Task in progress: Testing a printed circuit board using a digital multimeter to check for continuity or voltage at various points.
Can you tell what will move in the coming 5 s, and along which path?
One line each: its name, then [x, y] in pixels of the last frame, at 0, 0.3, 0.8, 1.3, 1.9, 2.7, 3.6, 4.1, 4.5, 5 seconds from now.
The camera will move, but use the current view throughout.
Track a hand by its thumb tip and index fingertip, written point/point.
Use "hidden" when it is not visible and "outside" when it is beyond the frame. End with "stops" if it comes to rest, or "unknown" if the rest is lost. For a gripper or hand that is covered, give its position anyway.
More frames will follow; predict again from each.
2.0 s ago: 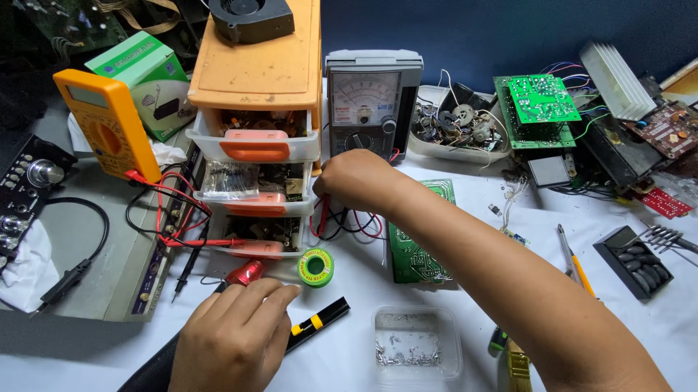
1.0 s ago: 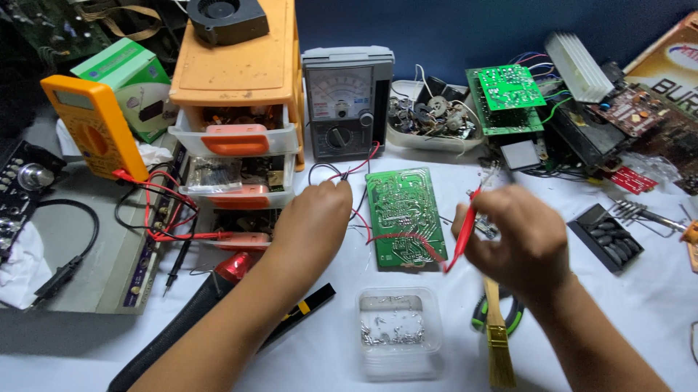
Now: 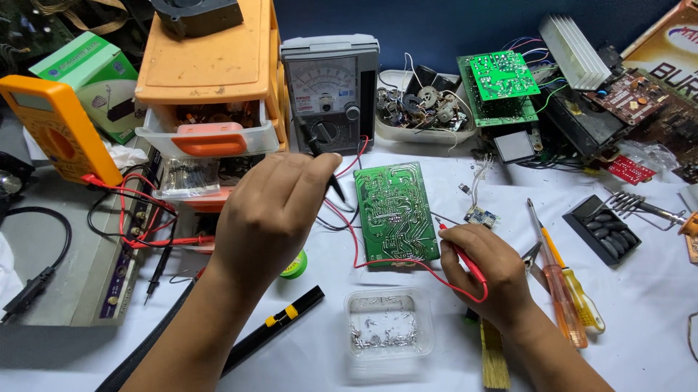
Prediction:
red multimeter probe: [465, 258] [468, 252] [463, 249] [452, 250] [454, 248] [455, 249] [457, 246] [456, 245] [459, 246] [483, 183]
black multimeter probe: [323, 163] [326, 175] [355, 155] [379, 144] [375, 155] [335, 204] [337, 169] [349, 191] [343, 193] [344, 172]
left hand: [316, 161]/[332, 158] [353, 165]/[354, 143] [365, 143]/[369, 152] [389, 145]/[385, 150] [383, 159]/[386, 164] [363, 204]/[368, 197] [369, 184]/[369, 179] [368, 192]/[369, 188] [365, 192]/[368, 192] [357, 171]/[364, 170]
right hand: [449, 240]/[443, 238] [448, 239]/[444, 231] [441, 235]/[433, 226] [434, 241]/[427, 231] [434, 242]/[428, 231] [437, 240]/[428, 226] [442, 240]/[432, 228] [440, 239]/[431, 226] [440, 239]/[432, 226] [467, 178]/[453, 175]

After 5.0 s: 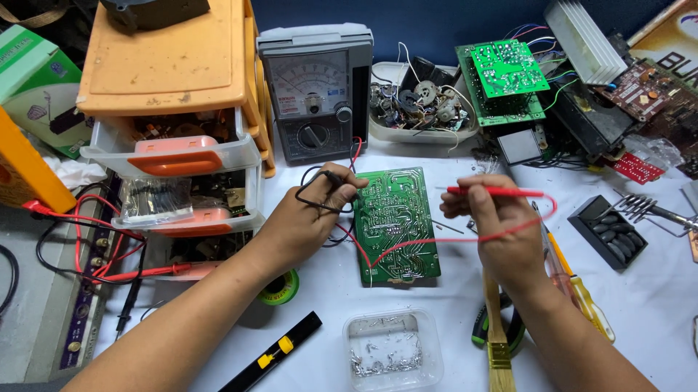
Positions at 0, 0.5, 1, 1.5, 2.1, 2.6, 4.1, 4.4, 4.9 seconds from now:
red multimeter probe: [493, 192] [478, 189] [477, 193] [474, 193] [474, 194] [475, 201] [431, 222] stops
right hand: [476, 187]/[459, 182] [465, 185]/[448, 185] [463, 191]/[446, 186] [462, 191]/[445, 187] [460, 191]/[443, 187] [458, 197]/[442, 200] [410, 223]/[404, 223] stops

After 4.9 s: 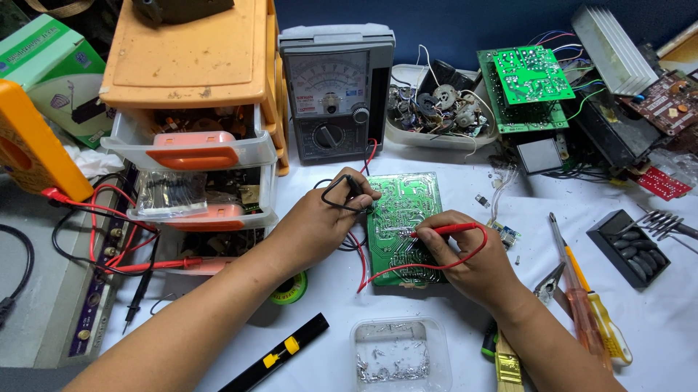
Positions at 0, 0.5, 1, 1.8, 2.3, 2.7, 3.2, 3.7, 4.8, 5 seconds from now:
red multimeter probe: [445, 230] [449, 228] [447, 229] [446, 230] [446, 230] [446, 230] [445, 230] [444, 230] [462, 223] [456, 224]
right hand: [423, 229]/[417, 229] [428, 229]/[421, 229] [427, 230]/[419, 229] [425, 229]/[418, 230] [424, 229]/[418, 229] [424, 229]/[419, 229] [423, 230]/[417, 228] [423, 229]/[417, 229] [440, 221]/[431, 224] [435, 224]/[427, 227]

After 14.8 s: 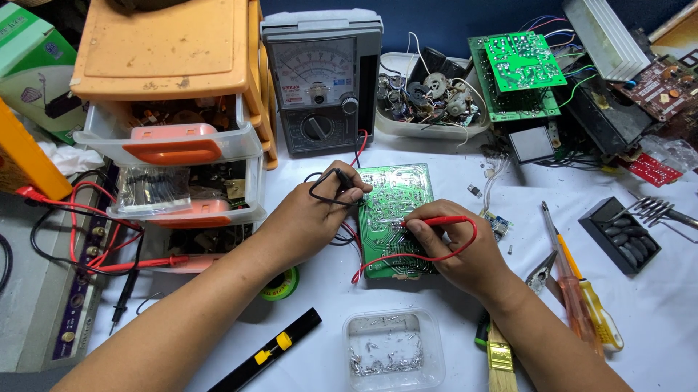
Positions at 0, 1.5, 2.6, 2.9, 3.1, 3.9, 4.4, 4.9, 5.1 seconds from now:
red multimeter probe: [436, 221] [451, 207] [454, 206] [456, 206] [457, 204] [453, 208] stops
right hand: [413, 218]/[407, 218] [428, 205]/[422, 204] [433, 202]/[428, 206] [432, 203]/[428, 207] [431, 203]/[427, 206] [429, 204]/[422, 209] stops

